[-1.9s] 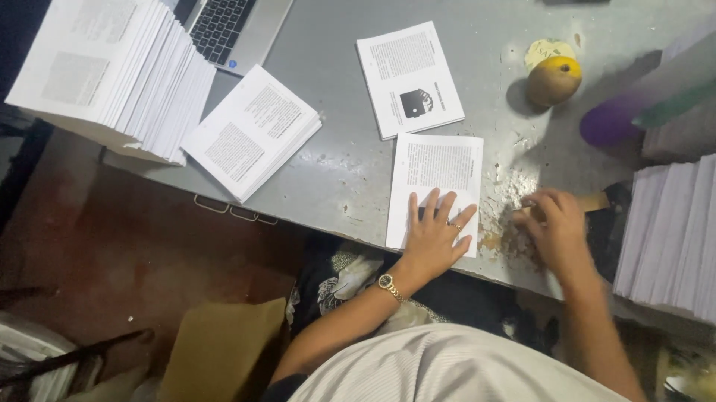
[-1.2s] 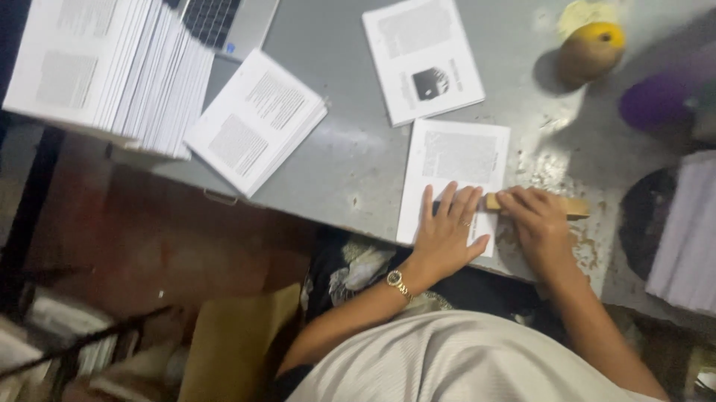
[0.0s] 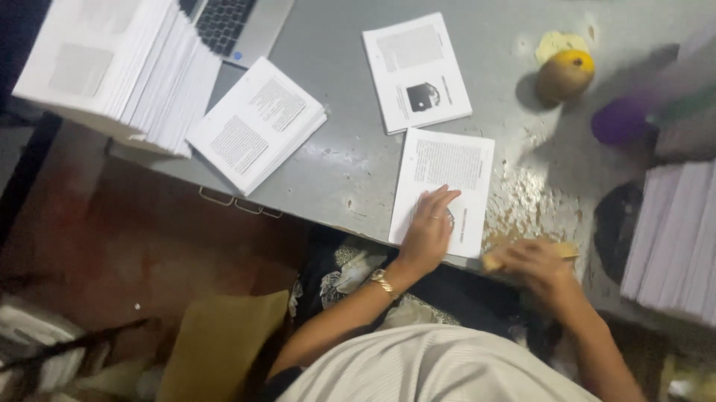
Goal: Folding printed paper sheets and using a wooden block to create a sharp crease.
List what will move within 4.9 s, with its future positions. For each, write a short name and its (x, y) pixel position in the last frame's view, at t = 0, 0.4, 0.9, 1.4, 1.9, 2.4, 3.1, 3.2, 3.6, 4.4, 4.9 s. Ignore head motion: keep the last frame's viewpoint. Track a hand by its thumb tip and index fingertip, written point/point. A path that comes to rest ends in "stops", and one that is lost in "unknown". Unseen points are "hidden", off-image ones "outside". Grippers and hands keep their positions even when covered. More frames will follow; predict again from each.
wooden block: (530, 256) (575, 213) (570, 205) stops
folded printed sheet: (443, 193) (439, 217) (422, 60) (417, 76) stops
folded printed sheet: (256, 125) (256, 125) (256, 125) (256, 125) (256, 124) (288, 147) (411, 204) (412, 202) (410, 212) (452, 181) (412, 199)
left hand: (443, 215)/(455, 187) (397, 255)/(424, 230) (429, 125)/(436, 85) (299, 126)/(287, 110) (281, 157)/(267, 135) (278, 162)/(279, 175) (399, 233)/(409, 213) (392, 212)/(392, 196) (398, 180)/(375, 154) (456, 211)/(453, 176) (419, 215)/(415, 201)
right hand: (510, 263)/(494, 254) (520, 217)/(526, 190) (515, 214)/(530, 184) (516, 200)/(526, 189) (525, 198)/(528, 187) (515, 214)/(516, 197) (452, 212)/(469, 176) (456, 222)/(472, 189) (435, 261)/(448, 210) (497, 217)/(497, 206) (453, 236)/(437, 202)

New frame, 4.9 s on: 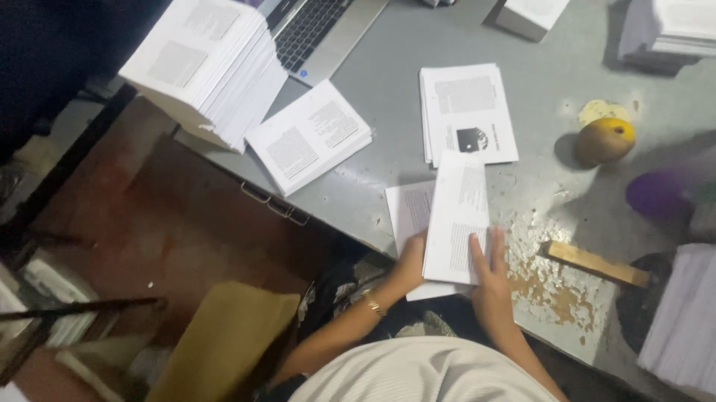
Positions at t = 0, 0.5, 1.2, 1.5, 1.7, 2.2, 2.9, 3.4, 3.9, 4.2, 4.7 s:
folded printed sheet: (447, 226) (433, 240) (427, 246) (417, 247) (405, 251) (399, 268) (398, 276) (396, 275) (395, 276) (396, 273) (404, 219)
left hand: (449, 244)/(447, 229) (406, 251)/(398, 238) (401, 245)/(390, 239) (390, 252)/(378, 245) (372, 259)/(360, 255) (361, 266)/(356, 265) (363, 266)/(358, 268) (363, 265)/(358, 265) (359, 266)/(350, 270) (360, 264)/(350, 270) (372, 220)/(357, 215)
right hand: (478, 272)/(469, 234) (472, 275)/(462, 245) (471, 298)/(448, 256) (444, 267)/(459, 237) (431, 265)/(441, 255) (442, 280)/(441, 279) (439, 290)/(443, 286) (439, 293)/(439, 288) (441, 293)/(442, 291) (442, 292)/(444, 286) (449, 220)/(450, 214)

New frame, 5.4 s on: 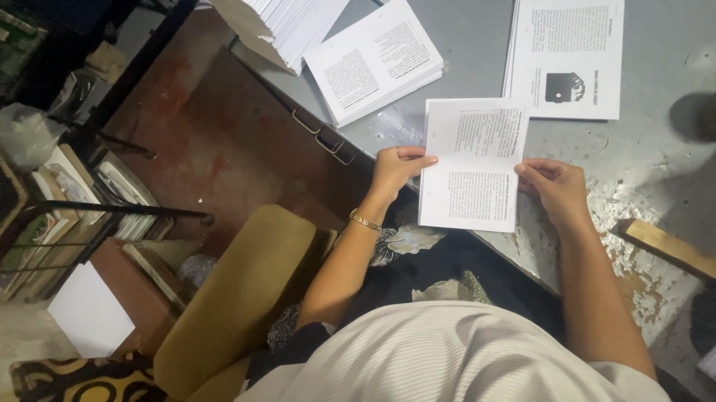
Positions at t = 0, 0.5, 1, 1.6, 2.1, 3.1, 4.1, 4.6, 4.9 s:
wooden block: (676, 251) (676, 251) (676, 251) (687, 255) (606, 215) (656, 190) (675, 208) stops
folded printed sheet: (472, 165) (476, 164) (525, 174) (524, 173) (524, 180) (531, 200) (539, 46) (541, 46) (545, 46)
left hand: (435, 161)/(428, 154) (444, 156)/(427, 146) (487, 161)/(476, 142) (523, 202)/(546, 197) (523, 217)/(542, 196) (525, 241)/(546, 211) (365, 97)/(359, 79) (369, 104)/(363, 89) (358, 91)/(352, 95)
right hand: (517, 168)/(518, 164) (522, 166)/(526, 165) (564, 192)/(574, 191) (607, 212)/(617, 211) (588, 219)/(572, 203) (641, 188)/(635, 167) (584, 79)/(590, 61) (542, 98)/(567, 84) (559, 98)/(577, 78)

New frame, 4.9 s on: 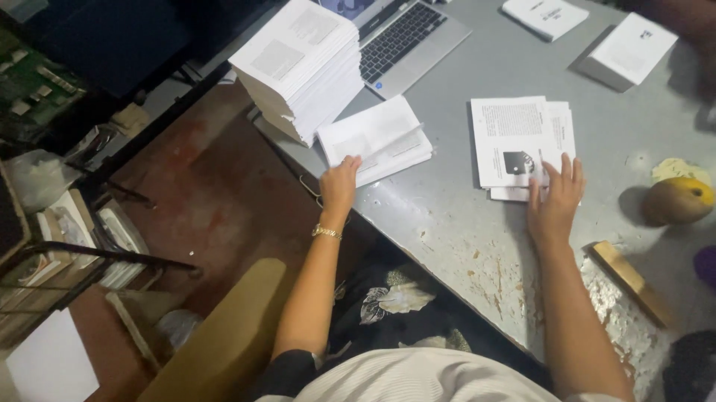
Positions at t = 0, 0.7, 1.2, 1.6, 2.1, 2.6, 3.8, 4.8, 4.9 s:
folded printed sheet: (369, 135) (475, 271) (474, 278) (474, 267) (512, 251) (475, 245) (458, 255) (458, 264) (460, 266)
left hand: (362, 164)/(356, 166) (417, 217)/(410, 195) (416, 251)/(417, 249) (418, 236)/(422, 233) (512, 284)/(517, 248) (500, 287)/(500, 253) (425, 259)/(421, 253) (426, 275)/(415, 268) (428, 276)/(416, 269)
right hand: (529, 181)/(542, 167) (535, 278)/(561, 256) (495, 344)/(495, 306) (515, 310)/(513, 301) (562, 309)/(578, 297) (503, 285)/(508, 275) (495, 295)/(488, 269) (489, 285)/(502, 276) (493, 290)/(506, 281)

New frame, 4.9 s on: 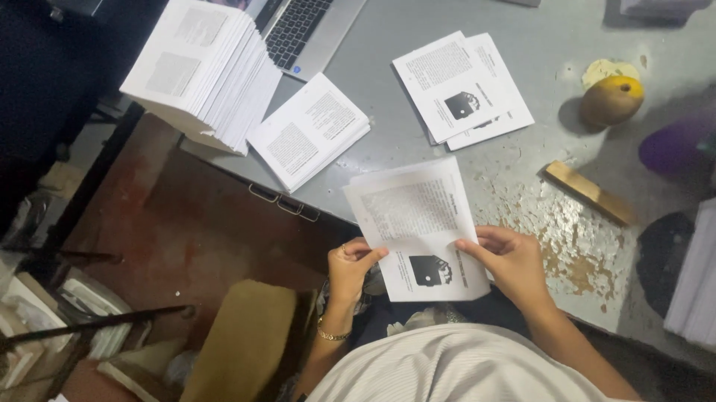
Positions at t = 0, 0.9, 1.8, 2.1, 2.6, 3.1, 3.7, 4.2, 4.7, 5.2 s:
folded printed sheet: (420, 232) (412, 257) (412, 261) (411, 254) (435, 187) (437, 187) (445, 190) (445, 190) (464, 203) (456, 204)
left hand: (394, 252)/(381, 248) (390, 258)/(383, 257) (388, 260)/(383, 255) (387, 256)/(379, 258) (401, 199)/(388, 190) (405, 197)/(392, 188) (409, 194)/(401, 186) (411, 194)/(401, 187) (420, 201)/(413, 178) (477, 228)/(491, 219)
right hand: (453, 247)/(465, 233) (463, 281)/(462, 272) (465, 285)/(464, 279) (466, 274)/(466, 269) (474, 189)/(479, 186) (479, 190)/(483, 186) (487, 196)/(490, 193) (488, 197)/(491, 193) (501, 211)/(504, 211) (498, 211)/(505, 213)

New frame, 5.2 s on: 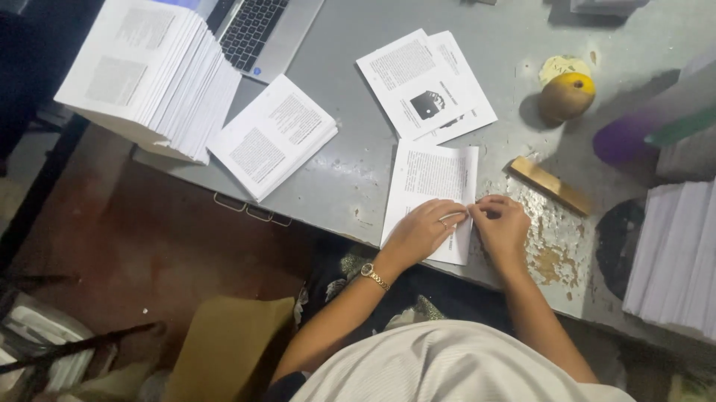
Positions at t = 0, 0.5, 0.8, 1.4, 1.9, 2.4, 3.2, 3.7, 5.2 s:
wooden block: (549, 185) (535, 192) (509, 213) (503, 230) (501, 214) (506, 182) (507, 271) (552, 206) (547, 197)
folded printed sheet: (461, 88) (461, 88) (461, 88) (461, 88) (461, 88) (461, 88) (461, 88) (461, 88) (445, 192)
folded printed sheet: (411, 85) (411, 85) (411, 85) (411, 85) (411, 85) (411, 85) (411, 85) (411, 85) (393, 205)
folded printed sheet: (431, 202) (428, 202) (429, 201) (430, 204) (429, 203) (427, 203) (433, 204) (417, 223) hidden
small stack of folded printed sheets: (441, 89) (441, 89) (441, 89) (441, 89) (441, 89) (441, 89) (441, 89) (441, 89) (422, 201)
left hand: (452, 225)/(465, 215) (454, 232)/(463, 214) (453, 231)/(454, 203) (453, 243)/(451, 195) (455, 248)/(450, 194) (453, 242)/(449, 187) (447, 224)/(456, 195) (385, 269)/(417, 230) (349, 251)/(372, 250)
right hand: (471, 206)/(477, 208) (522, 195)/(519, 180) (495, 219)/(480, 206) (490, 234)/(470, 228) (495, 210)/(470, 201) (499, 171)/(485, 169) (497, 285)/(470, 273) (542, 217)/(526, 197) (411, 214)/(431, 166)

